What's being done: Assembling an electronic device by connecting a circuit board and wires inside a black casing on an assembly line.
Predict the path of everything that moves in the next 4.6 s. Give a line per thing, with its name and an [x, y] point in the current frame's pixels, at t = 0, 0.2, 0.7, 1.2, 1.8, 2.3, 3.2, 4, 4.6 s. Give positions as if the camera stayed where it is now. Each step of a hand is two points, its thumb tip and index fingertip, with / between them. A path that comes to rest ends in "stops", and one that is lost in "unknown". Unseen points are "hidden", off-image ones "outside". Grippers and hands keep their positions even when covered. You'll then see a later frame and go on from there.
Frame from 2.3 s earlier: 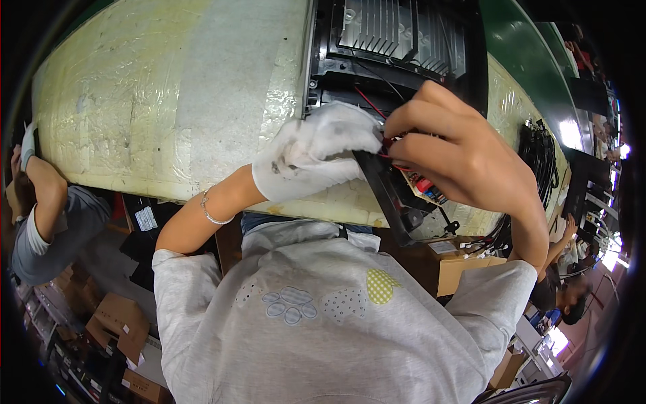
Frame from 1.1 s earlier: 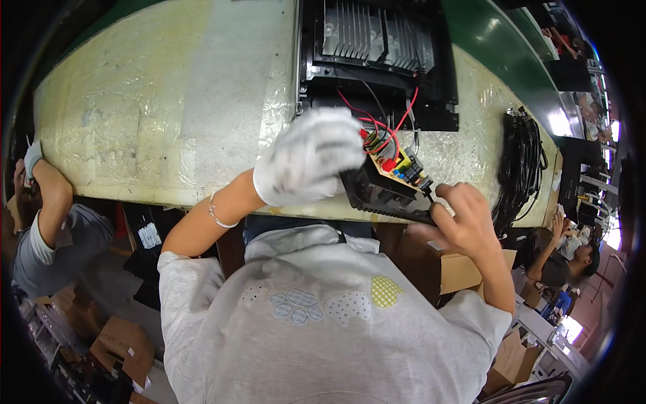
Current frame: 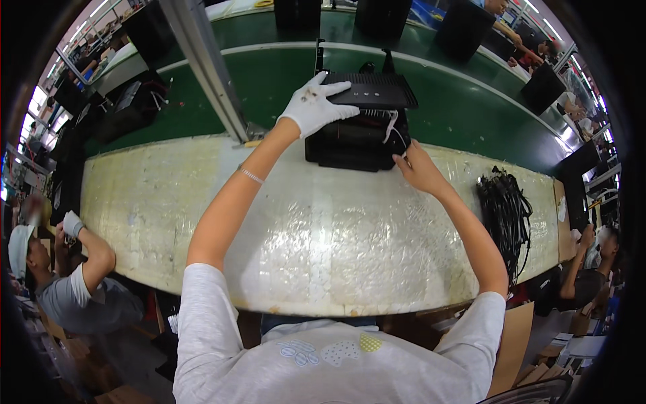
black casing with metal heat sinks: [355, 129] [368, 99] [416, 146] stops
black ribbed cover with circuit board: [369, 91] [382, 56] [370, 85] stops
left hand: [355, 115]/[346, 84] [366, 87]/[351, 62] [346, 180]/[338, 151] [345, 177]/[339, 152] [340, 164]/[334, 142] [336, 158]/[336, 143] unknown
right hand: [392, 161]/[397, 147] [400, 129]/[408, 130] [440, 329]/[477, 378] outside [345, 144]/[348, 133] [343, 148]/[340, 142] stops

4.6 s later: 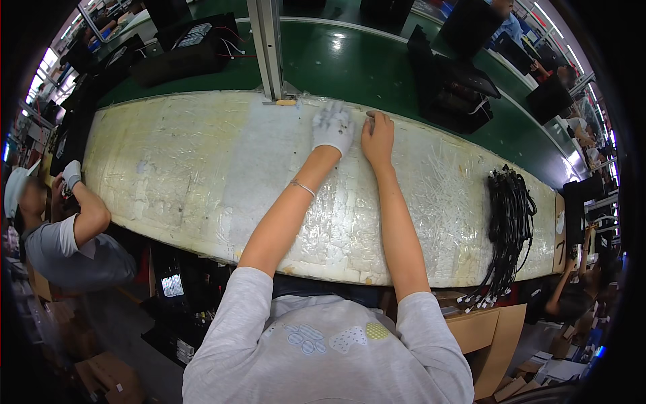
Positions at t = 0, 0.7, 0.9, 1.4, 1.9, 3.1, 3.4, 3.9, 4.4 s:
black casing with metal heat sinks: [73, 137] [73, 137] [73, 137] [73, 137] [73, 137] [287, 207] [344, 178] [365, 152] [365, 152]
black ribbed cover with circuit board: hidden hidden hidden hidden hidden [301, 213] [353, 143] [391, 257] [344, 262]
left hand: [353, 123]/[349, 109] [347, 118]/[337, 104] [347, 118]/[338, 104] [347, 119]/[339, 105] [362, 104]/[350, 89] [261, 179]/[243, 161] [333, 102]/[302, 84] [326, 276]/[332, 263] [300, 300]/[295, 265]
right hand: [369, 122]/[368, 115] [367, 125]/[367, 121] [367, 125]/[367, 120] [367, 126]/[366, 120] [369, 126]/[369, 117] [349, 271]/[354, 227] [383, 228]/[385, 195] [431, 243]/[431, 214] [517, 219]/[528, 219]

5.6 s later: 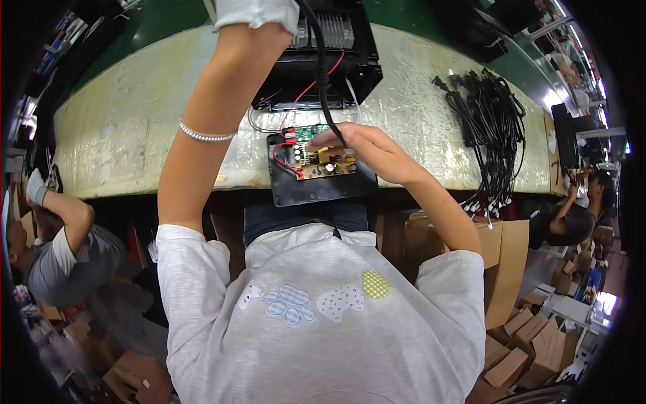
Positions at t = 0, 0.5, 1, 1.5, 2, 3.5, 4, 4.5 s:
black power cord: [322, 76] [341, 77] [357, 68] [351, 68] [356, 79] [341, 71] [341, 62] [340, 59]
left hand: outside outside outside outside outside [333, 115]/[332, 113] [344, 108]/[347, 103] [337, 118]/[357, 107]
right hand: [345, 129]/[315, 138] [353, 148]/[349, 144] [359, 150]/[366, 147] [357, 137]/[355, 135] [358, 142]/[359, 140] [374, 117]/[375, 108] [359, 117]/[354, 108] [368, 114]/[368, 108]

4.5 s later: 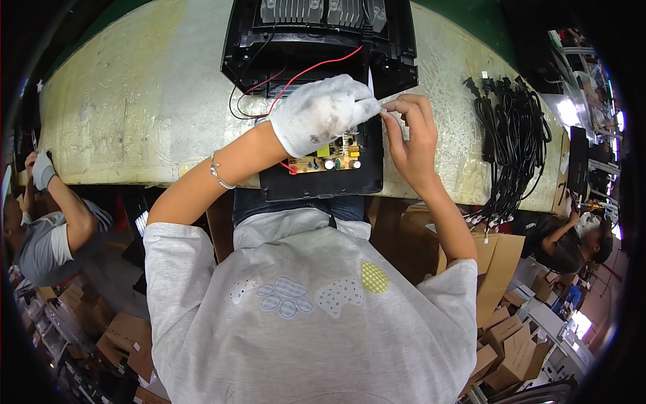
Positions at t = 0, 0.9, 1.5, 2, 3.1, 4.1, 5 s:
black ribbed cover with circuit board: [322, 159] [322, 159] [322, 159] [327, 149] [353, 148] stops
black power cord: [366, 45] [372, 39] [372, 33] hidden [372, 27] stops
left hand: [349, 115]/[377, 106] [378, 102]/[382, 99] [389, 104]/[361, 92] [278, 209]/[280, 196] [314, 132]/[314, 110] [321, 137]/[313, 106] [315, 132]/[313, 105]
right hand: [387, 113]/[389, 106] [400, 109]/[402, 107] [405, 99]/[398, 104] [344, 113]/[298, 101] [351, 107]/[332, 79] [345, 100]/[337, 84] [355, 99]/[331, 84]

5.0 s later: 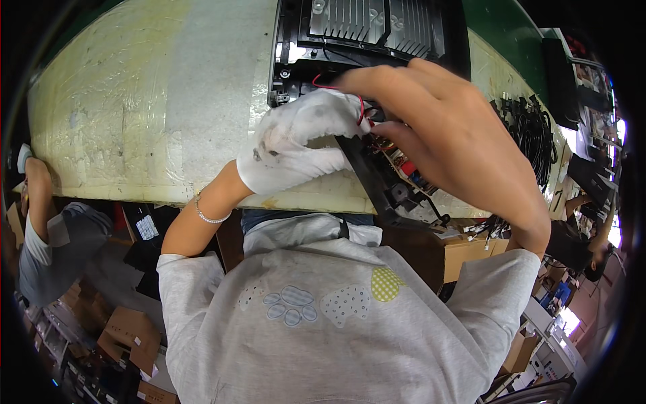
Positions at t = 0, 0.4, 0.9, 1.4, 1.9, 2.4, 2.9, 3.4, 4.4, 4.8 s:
black casing with metal heat sinks: [371, 40] [371, 40] [371, 40] [371, 40] [378, 41] outside outside stops
black ribbed cover with circuit board: [394, 184] [392, 185] [388, 180] [448, 64] [412, 9] outside hidden hidden hidden hidden
left hand: [355, 164]/[357, 137] [352, 159]/[355, 135] [349, 165]/[356, 141] [334, 23]/outside [369, 78]/outside outside unknown
right hand: [404, 139]/[385, 124] [400, 151]/[389, 137] [409, 157]/[443, 118] [528, 66]/[544, 55] [427, 122]/[431, 70] [460, 10]/[465, 9] outside outside outside outside

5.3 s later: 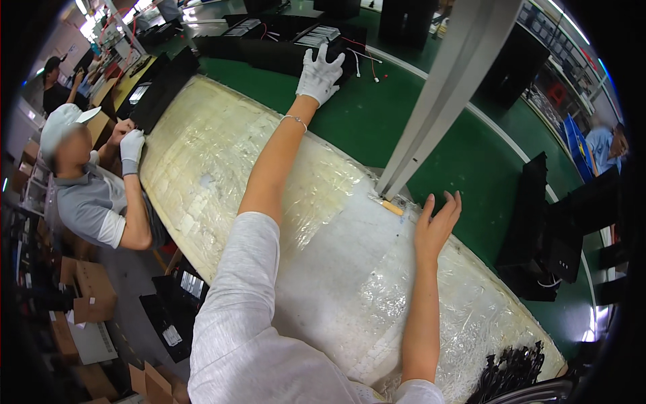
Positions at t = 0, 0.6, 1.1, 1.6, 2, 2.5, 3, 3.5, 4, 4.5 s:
black casing with metal heat sinks: [159, 89] [159, 89] [159, 89] [159, 89] [159, 89] [159, 89] [159, 89] [243, 232] [406, 324] [441, 341]
black ribbed cover with circuit board: hidden hidden hidden hidden hidden [144, 111] [144, 111] [199, 237] [430, 330] outside
black casing with metal heat sinks: [305, 48] [324, 71] [324, 71] [324, 71] [324, 71] [324, 71] [324, 71] [324, 71] [324, 71] hidden
left hand: [337, 86]/[337, 69] [348, 100]/[347, 89] [340, 84]/[337, 84] [332, 96]/[329, 87] [350, 95]/[345, 88] [336, 119]/[336, 101] [149, 174]/[124, 156] [184, 197]/[187, 185] [428, 274]/[414, 212] [330, 375]/[348, 383]
right hand: [431, 197]/[445, 193] [428, 196]/[441, 192] [432, 211]/[423, 202] [430, 216]/[417, 205] [424, 215]/[409, 207] [445, 203]/[446, 194] [233, 232]/[246, 187] [290, 291]/[296, 255] [395, 376]/[410, 358] outside/[439, 400]

